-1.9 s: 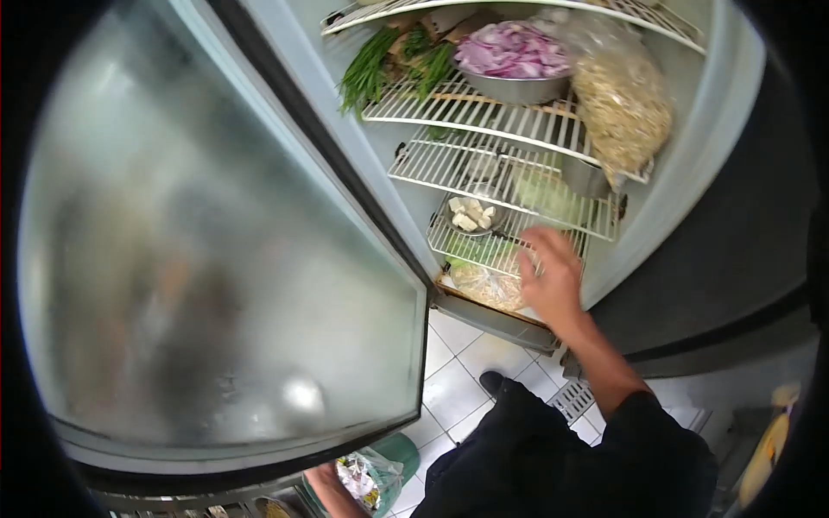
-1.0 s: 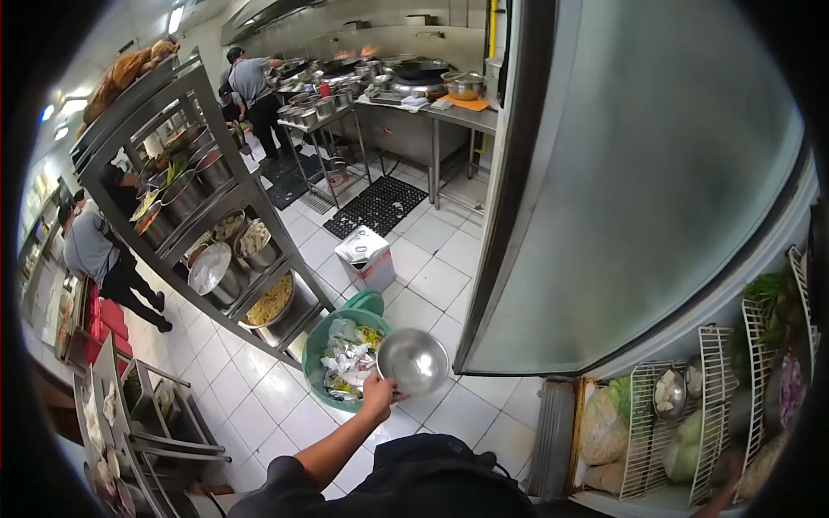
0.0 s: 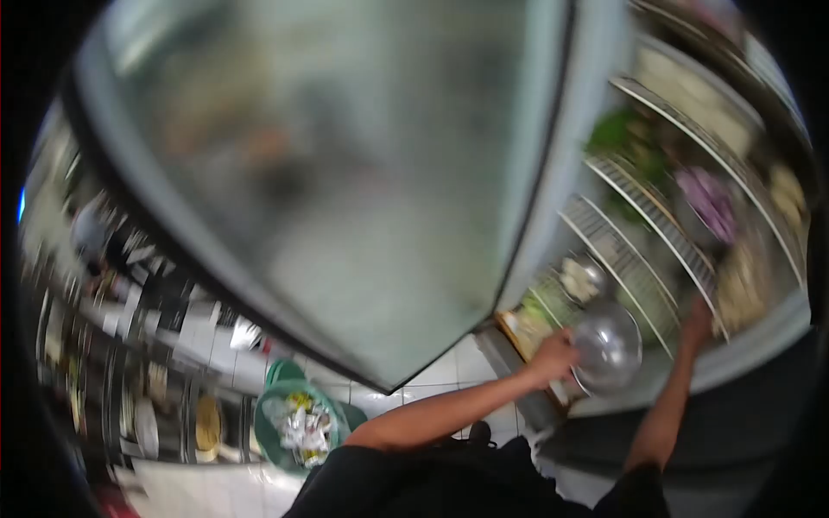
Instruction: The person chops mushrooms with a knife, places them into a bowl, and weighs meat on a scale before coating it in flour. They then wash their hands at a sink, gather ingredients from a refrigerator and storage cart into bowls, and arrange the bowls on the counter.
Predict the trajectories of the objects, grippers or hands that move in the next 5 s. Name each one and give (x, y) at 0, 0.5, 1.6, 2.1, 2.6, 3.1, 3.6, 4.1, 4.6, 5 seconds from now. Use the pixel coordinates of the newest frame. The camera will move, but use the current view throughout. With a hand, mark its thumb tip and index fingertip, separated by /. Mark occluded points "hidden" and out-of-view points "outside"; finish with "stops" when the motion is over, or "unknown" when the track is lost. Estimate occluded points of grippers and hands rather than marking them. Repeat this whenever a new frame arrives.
small steel mixing bowl: (605, 347) (616, 352) (602, 349) (607, 349) (607, 358) (616, 347) (594, 362) (419, 460) outside outside
glass refrigerator door: (337, 175) (337, 175) (337, 175) (337, 175) (337, 175) (337, 175) (337, 175) (441, 147) (439, 173) (518, 265)
pale yellow food chunks: hidden (602, 371) hidden hidden hidden hidden (582, 372) (408, 466) outside outside
left hand: (580, 353)/(582, 342) (588, 358)/(591, 349) (577, 353)/(576, 345) (577, 355)/(581, 345) (582, 360)/(580, 352) (593, 351)/(588, 346) (565, 372)/(561, 364) (394, 475)/(385, 469) outside outside
right hand: (693, 287)/(694, 285) (673, 302)/(685, 300) (692, 280)/(696, 275) (693, 281)/(697, 273) (697, 283)/(701, 273) (699, 297)/(702, 285) (625, 334)/(627, 330) (294, 425)/(280, 423) (328, 346)/(335, 340) (269, 390)/(273, 385)

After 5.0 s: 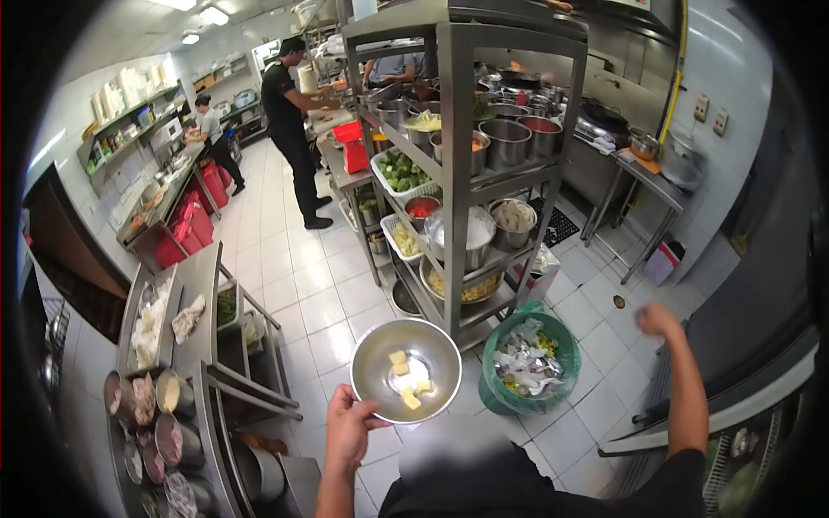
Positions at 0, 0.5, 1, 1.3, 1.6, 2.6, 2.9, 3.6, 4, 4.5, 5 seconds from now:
small steel mixing bowl: (405, 370) (363, 138) (423, 86) (465, 88) (467, 91) (419, 78) (404, 82) (417, 85) (427, 87) (441, 88) (412, 81)
pale yellow food chunks: (408, 381) (364, 152) (420, 99) (459, 99) (458, 101) (415, 91) (400, 94) (409, 97) (421, 97) (434, 100) (408, 94)
red pepper pieces: hidden hidden hidden hidden hidden (421, 88) (408, 92) (416, 96) (427, 97) (444, 103) (419, 97)
red onion pieces: hidden hidden hidden hidden hidden hidden hidden hidden hidden (440, 101) (417, 91)
left hand: (374, 401)/(364, 394) (324, 159)/(319, 153) (396, 92)/(395, 90) (445, 89)/(446, 87) (447, 92)/(449, 90) (392, 84)/(390, 81) (379, 88)/(377, 85) (394, 90)/(391, 87) (407, 88)/(401, 86) (418, 92)/(414, 89) (386, 88)/(383, 87)
right hand: (641, 326)/(644, 325) (532, 128)/(534, 121) (558, 142)/(556, 139) (564, 134)/(565, 128) (557, 109)/(561, 104) (508, 100)/(512, 100) (517, 123)/(517, 124) (513, 120)/(512, 120) (505, 85)/(508, 90) (460, 80)/(457, 75) (483, 76)/(483, 70)

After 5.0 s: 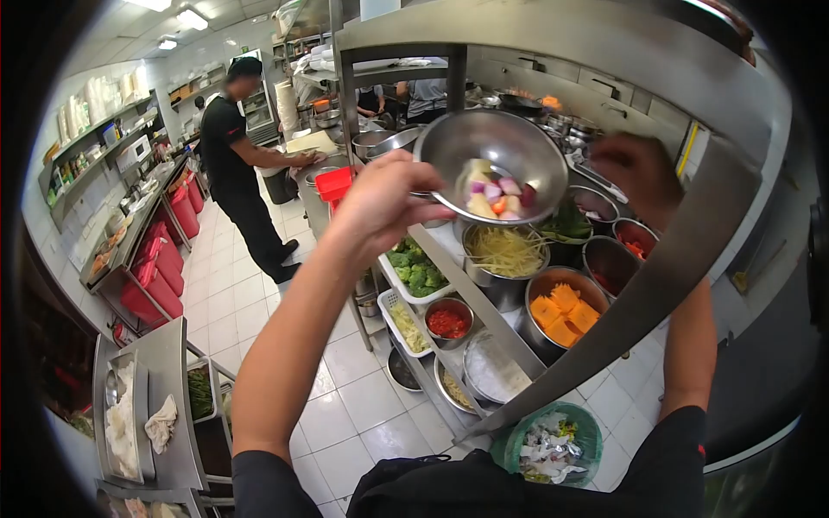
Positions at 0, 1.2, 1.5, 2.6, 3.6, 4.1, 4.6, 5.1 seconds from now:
small steel mixing bowl: (491, 167) (317, 233) (313, 233) (323, 228) (305, 243) (280, 241) (282, 201) (296, 174)
pale yellow food chunks: (482, 193) (307, 245) (303, 243) (313, 239) (297, 263) (273, 252) (284, 207) (293, 178)
red pepper pieces: (504, 203) (311, 255) (306, 253) (316, 248) (301, 268) (277, 256) (285, 211) (292, 182)
red onion pieces: (500, 189) (315, 245) (310, 244) (320, 240) (302, 259) (280, 249) (289, 206) (296, 178)
dried red chilies: hidden hidden (446, 185) (448, 175) (296, 248) (283, 241) (294, 201) (302, 176)
left hand: (438, 175)/(429, 167) (293, 235)/(295, 227) (292, 233)/(291, 226) (303, 227)/(300, 220) (292, 252)/(291, 246) (259, 245)/(256, 242) (261, 202)/(259, 202) (275, 163)/(275, 167)
right hand: (605, 174)/(601, 158) (431, 187)/(434, 187) (443, 189)/(444, 193) (444, 166)/(444, 162) (301, 241)/(298, 235) (302, 253)/(313, 245) (295, 208)/(301, 211) (302, 181)/(306, 185)

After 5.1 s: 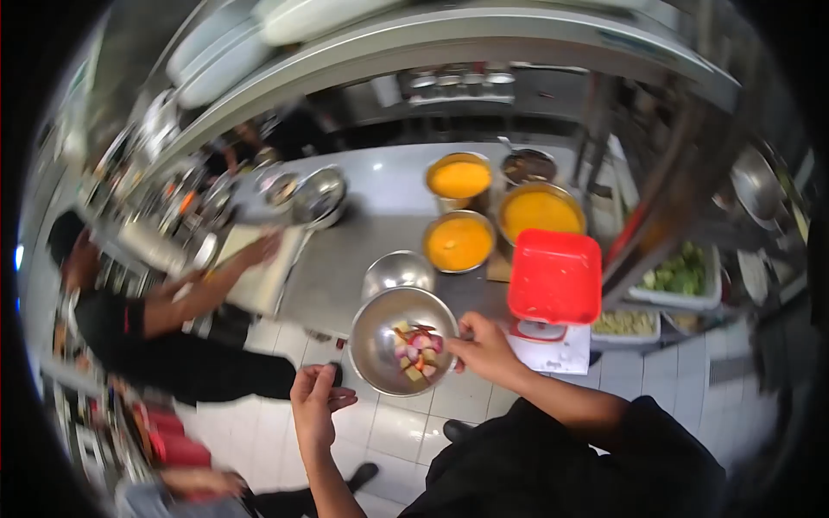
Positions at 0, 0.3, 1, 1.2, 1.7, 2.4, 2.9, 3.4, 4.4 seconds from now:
small steel mixing bowl: (404, 341) (361, 305) (284, 246) (307, 268) (314, 262) (317, 265) (316, 264) (330, 270) (326, 272)
pale yellow food chunks: (409, 354) (367, 317) (288, 252) (308, 276) (311, 270) (316, 272) (312, 271) (326, 279) (321, 282)
red pepper pieces: (421, 360) (381, 326) (304, 263) (325, 289) (335, 280) hidden hidden hidden hidden
red onion pieces: (418, 347) (375, 311) (293, 249) (314, 273) (317, 267) (321, 271) (318, 271) (331, 277) (326, 278)
dried red chilies: (422, 333) (385, 302) (305, 247) (332, 275) (341, 271) (346, 277) hidden hidden hidden
left hand: (330, 368)/(333, 372) (336, 331)/(330, 325) (278, 276)/(271, 275) (295, 286)/(292, 281) (151, 227)/(159, 216) (140, 145)/(135, 148) (146, 148)/(140, 148) (141, 161)/(139, 160) (141, 150)/(141, 151)
right hand: (445, 341)/(460, 338) (401, 311)/(415, 310) (369, 297)/(371, 293) (335, 302)/(343, 299) (324, 311)/(333, 289) (328, 307)/(340, 297) (327, 308)/(337, 301) (343, 311)/(349, 306) (337, 316)/(342, 308)

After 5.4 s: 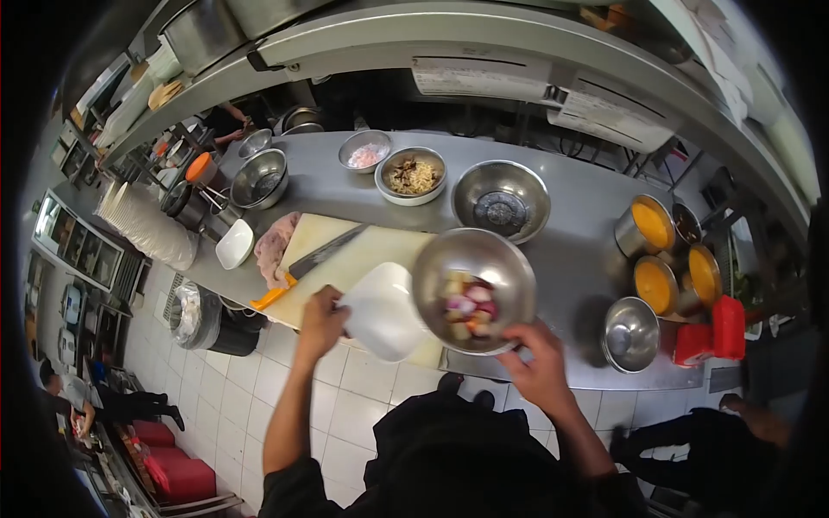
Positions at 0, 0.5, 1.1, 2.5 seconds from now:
small steel mixing bowl: (473, 290) (411, 286) (472, 222) (552, 232)
pale yellow food chunks: (464, 307) (409, 305) (464, 233) (550, 240)
red pepper pieces: (477, 311) (421, 307) hidden hidden
red onion pieces: (468, 302) (418, 295) (470, 232) (554, 240)
dried red chilies: (479, 291) (422, 286) hidden hidden
white square dish: (386, 311) (417, 331) (467, 255) (535, 260)
large steel bowl: (500, 203) (500, 202) (565, 223) (615, 245)
left hand: (344, 309)/(342, 302) (378, 299)/(378, 293) (435, 237)/(435, 234) (533, 348)/(530, 340)
right hand: (499, 350)/(508, 335) (526, 238)/(547, 232) (577, 255)/(575, 252) (601, 429)/(600, 420)

